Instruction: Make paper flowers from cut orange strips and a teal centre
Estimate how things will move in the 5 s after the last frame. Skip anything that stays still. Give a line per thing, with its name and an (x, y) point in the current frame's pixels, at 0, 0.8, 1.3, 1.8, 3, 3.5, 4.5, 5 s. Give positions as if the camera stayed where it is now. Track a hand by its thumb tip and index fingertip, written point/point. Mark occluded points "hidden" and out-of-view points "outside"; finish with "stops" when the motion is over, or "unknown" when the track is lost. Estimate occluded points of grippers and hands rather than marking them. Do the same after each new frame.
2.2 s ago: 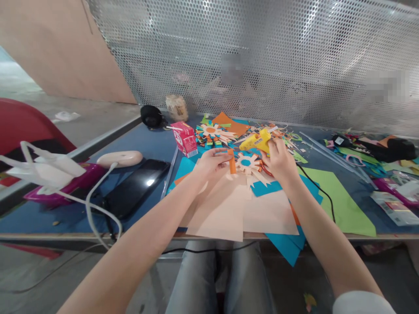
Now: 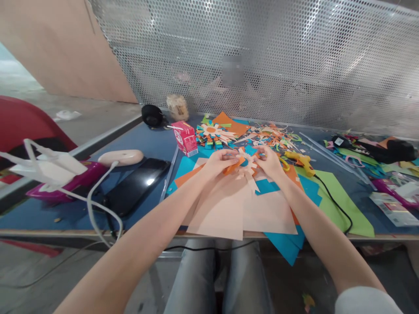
paper flower with teal centre: (244, 163) (247, 161) (253, 150) (252, 148) (253, 153) (249, 158) stops
orange paper strip: (233, 166) (236, 165) (234, 162) (226, 156) (225, 144) (228, 146) stops
left hand: (242, 161)/(239, 155) (241, 160)/(239, 153) (238, 155)/(236, 147) (231, 148)/(226, 143) (231, 148)/(229, 144) (236, 151)/(233, 146) stops
right hand: (254, 159)/(253, 149) (252, 162)/(256, 156) (257, 155)/(262, 151) (261, 154)/(265, 147) (258, 155)/(262, 149) (254, 159)/(257, 152) stops

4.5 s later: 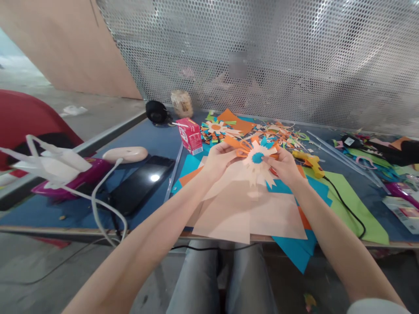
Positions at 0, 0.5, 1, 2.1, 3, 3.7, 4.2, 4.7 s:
yellow hot glue gun: (310, 160) (310, 160) (310, 160) (310, 160) (310, 160) (310, 160) (310, 160) (299, 156)
paper flower with teal centre: (258, 158) (258, 158) (258, 158) (257, 156) (258, 161) (256, 163) (255, 164) (243, 149)
orange paper strip: (237, 144) (237, 143) (238, 142) (240, 141) (250, 185) (247, 188) (246, 189) (251, 172)
left hand: (245, 152)/(241, 145) (244, 151)/(242, 145) (249, 150)/(246, 145) (250, 156)/(242, 137) (251, 158)/(248, 150) (254, 170)/(251, 153) (254, 172)/(250, 154) (242, 152)/(233, 145)
right hand: (262, 158)/(267, 155) (261, 159)/(265, 154) (261, 159)/(265, 153) (263, 156)/(267, 151) (264, 162)/(267, 164) (262, 164)/(262, 166) (261, 166)/(261, 167) (286, 155)/(297, 147)

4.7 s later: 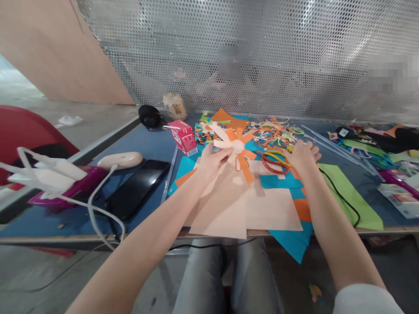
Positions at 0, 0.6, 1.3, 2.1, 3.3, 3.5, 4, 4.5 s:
yellow hot glue gun: (293, 150) (312, 135) (303, 125) (303, 135) (298, 132) (301, 133) (306, 134) (306, 135)
paper flower with teal centre: (236, 147) (231, 147) (232, 149) (235, 150) (251, 159) stops
orange paper strip: (245, 169) (243, 165) (241, 168) (242, 170) (238, 186) stops
left hand: (234, 150)/(225, 144) (230, 148)/(217, 141) (231, 150)/(221, 143) (233, 151)/(222, 142) (289, 127)/(284, 127) (288, 127)/(282, 129) (293, 126)/(290, 126) (291, 129)/(288, 127)
right hand: (280, 151)/(290, 141) (303, 143)/(324, 134) (294, 142)/(315, 125) (294, 144)/(318, 133) (296, 138)/(311, 135) (298, 137)/(314, 134) (302, 140)/(316, 138) (301, 140)/(315, 138)

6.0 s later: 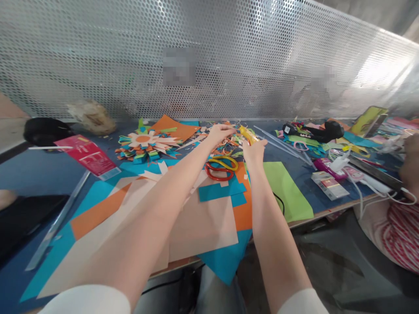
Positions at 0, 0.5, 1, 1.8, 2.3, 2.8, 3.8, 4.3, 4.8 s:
yellow hot glue gun: (249, 136) (249, 136) (225, 132) (198, 138) (168, 162) (163, 165) (169, 163) (168, 164) (175, 162)
paper flower with teal centre: (157, 174) (157, 174) (157, 174) (147, 181) (134, 183) (144, 182) (154, 180) (158, 179) (163, 180)
orange paper strip: (168, 206) (168, 206) (168, 206) (170, 200) (169, 196) (175, 197) (177, 195) (181, 193) (186, 192)
left hand: (237, 131)/(237, 132) (221, 135)/(222, 137) (177, 155)/(173, 155) (164, 162)/(162, 160) (151, 163)/(151, 161) (152, 165)/(153, 163) (152, 165)/(152, 163) (153, 166)/(152, 164) (153, 170)/(156, 163)
right hand: (246, 141)/(258, 138) (244, 142)/(261, 138) (225, 143)/(237, 135) (211, 151)/(220, 137) (198, 165)/(195, 156) (198, 166)/(192, 161) (202, 163)/(197, 162) (202, 164)/(196, 165) (204, 165)/(202, 160)

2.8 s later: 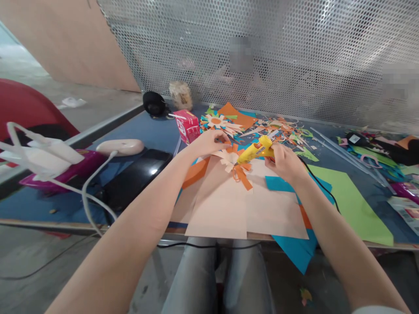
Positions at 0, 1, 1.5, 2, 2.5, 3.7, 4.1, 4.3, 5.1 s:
yellow hot glue gun: (259, 150) (261, 149) (258, 150) (263, 149) (272, 143) (335, 174) (333, 165) stops
paper flower with teal centre: (232, 160) (231, 160) (231, 159) (231, 161) (236, 165) (238, 171) (230, 162) (230, 163) (243, 148)
left hand: (230, 147)/(228, 145) (229, 147)/(226, 145) (230, 148)/(226, 146) (228, 151)/(228, 146) (243, 158)/(244, 157) (292, 131)/(285, 131) (234, 150)/(224, 155) (233, 158)/(223, 166) (246, 146)/(244, 148)
right hand: (268, 157)/(266, 152) (273, 155)/(268, 153) (272, 156)/(266, 156) (273, 157)/(272, 153) (276, 154)/(280, 146) (317, 153)/(324, 149) (255, 175)/(248, 165) (252, 177)/(244, 174) (261, 161)/(257, 161)

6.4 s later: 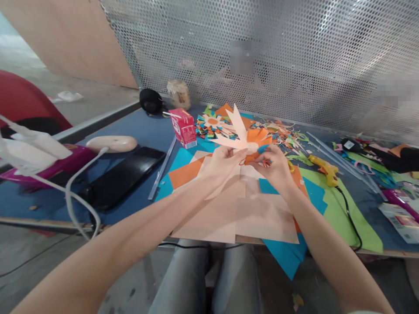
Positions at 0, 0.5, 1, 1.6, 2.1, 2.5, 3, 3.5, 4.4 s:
paper flower with teal centre: (249, 146) (247, 148) (240, 143) (253, 156) (253, 151) (245, 160) (246, 160) (246, 160) (247, 156)
left hand: (250, 151)/(248, 152) (254, 157)/(247, 151) (245, 151)/(242, 152) (248, 148)/(249, 153) (235, 131)/(237, 131) (235, 130)/(246, 139) (248, 155)/(245, 139) (248, 155)/(245, 146) (252, 163)/(250, 155)
right hand: (250, 161)/(255, 164) (252, 161)/(257, 163) (252, 161)/(257, 156) (261, 157)/(260, 157) (260, 154)/(277, 160) (252, 161)/(264, 165) (253, 160)/(269, 167) (253, 161)/(267, 167) (257, 163)/(263, 169)

